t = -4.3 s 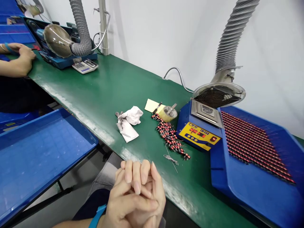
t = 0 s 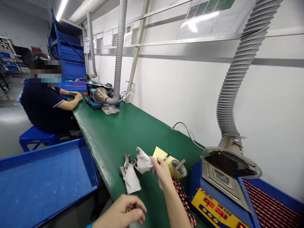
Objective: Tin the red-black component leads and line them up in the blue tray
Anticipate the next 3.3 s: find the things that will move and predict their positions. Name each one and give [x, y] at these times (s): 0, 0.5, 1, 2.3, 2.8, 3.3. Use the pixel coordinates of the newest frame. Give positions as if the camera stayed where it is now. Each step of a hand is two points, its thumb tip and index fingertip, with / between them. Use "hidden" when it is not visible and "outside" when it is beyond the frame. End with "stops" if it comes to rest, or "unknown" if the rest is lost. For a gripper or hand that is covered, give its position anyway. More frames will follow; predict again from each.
white work glove with gray fingertips: [144, 161] [164, 191] [172, 204] hidden hidden hidden
white work glove with gray fingertips: [130, 177] [130, 177] [130, 177] [125, 180] hidden hidden
left hand: [145, 212]/[148, 216] [167, 222]/outside outside [136, 164]/[145, 166] unknown

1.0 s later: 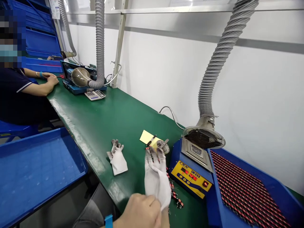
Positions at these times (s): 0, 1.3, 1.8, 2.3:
white work glove with gray fingertips: [117, 159] [112, 164] hidden hidden
left hand: [161, 211]/[156, 218] [123, 147]/[132, 149] unknown

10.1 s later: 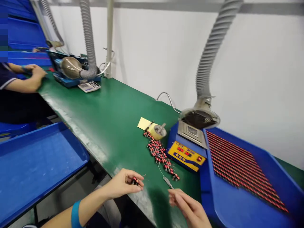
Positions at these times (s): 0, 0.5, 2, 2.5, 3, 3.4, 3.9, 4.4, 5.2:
small bunch of red-black components: [135, 182] [145, 206] [157, 220] [157, 221] [154, 213] [145, 199] [144, 196] [144, 199] [156, 213]
left hand: [143, 191]/[144, 180] [152, 224]/[158, 193] outside/[171, 213] [164, 226]/[163, 218] [165, 223]/outside [159, 202]/[154, 209] [157, 200]/[154, 207] [154, 202]/[155, 211] [156, 207]/[156, 214]
right hand: [176, 193]/[169, 192] [161, 194]/[159, 209] [169, 215]/[162, 222] [171, 226]/outside [171, 225]/[165, 227] [156, 205]/[155, 209] [157, 210]/[156, 212] [161, 210]/[161, 203] [160, 208]/[157, 217]

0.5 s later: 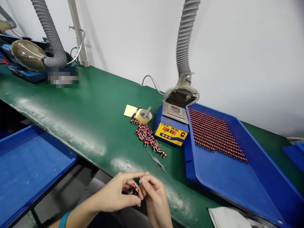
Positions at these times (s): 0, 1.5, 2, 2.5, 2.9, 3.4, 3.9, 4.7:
small bunch of red-black components: [133, 190] [144, 201] [144, 201] [142, 194] [132, 184] [131, 182] [131, 184] [143, 194]
left hand: [140, 205]/[145, 175] [153, 214]/[157, 190] [151, 204]/[151, 196] [152, 200]/[146, 207] [145, 184]/[141, 191] [144, 182]/[141, 189] [141, 185]/[142, 192] [142, 189]/[143, 195]
right hand: [146, 176]/[146, 190] [154, 193]/[149, 201] [157, 202]/[151, 206] [157, 202]/[152, 204] [143, 186]/[142, 191] [144, 191]/[143, 194] [148, 190]/[147, 185] [147, 189]/[145, 197]

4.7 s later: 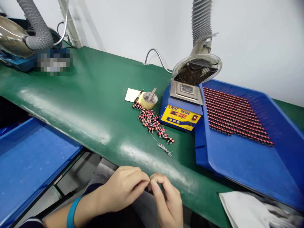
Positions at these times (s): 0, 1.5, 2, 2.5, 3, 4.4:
small bunch of red-black components: [147, 186] [137, 183] [146, 186] [141, 183] [135, 181] [149, 173]
left hand: [146, 181]/[147, 187] [147, 181]/[148, 188] [145, 181]/[147, 189] [146, 183]/[148, 190] [148, 184]/[149, 190] [141, 141]/[141, 144]
right hand: [152, 180]/[149, 189] [153, 184]/[148, 185] [151, 183]/[147, 190] [151, 181]/[148, 191] [151, 184]/[149, 187] [154, 176]/[154, 175]

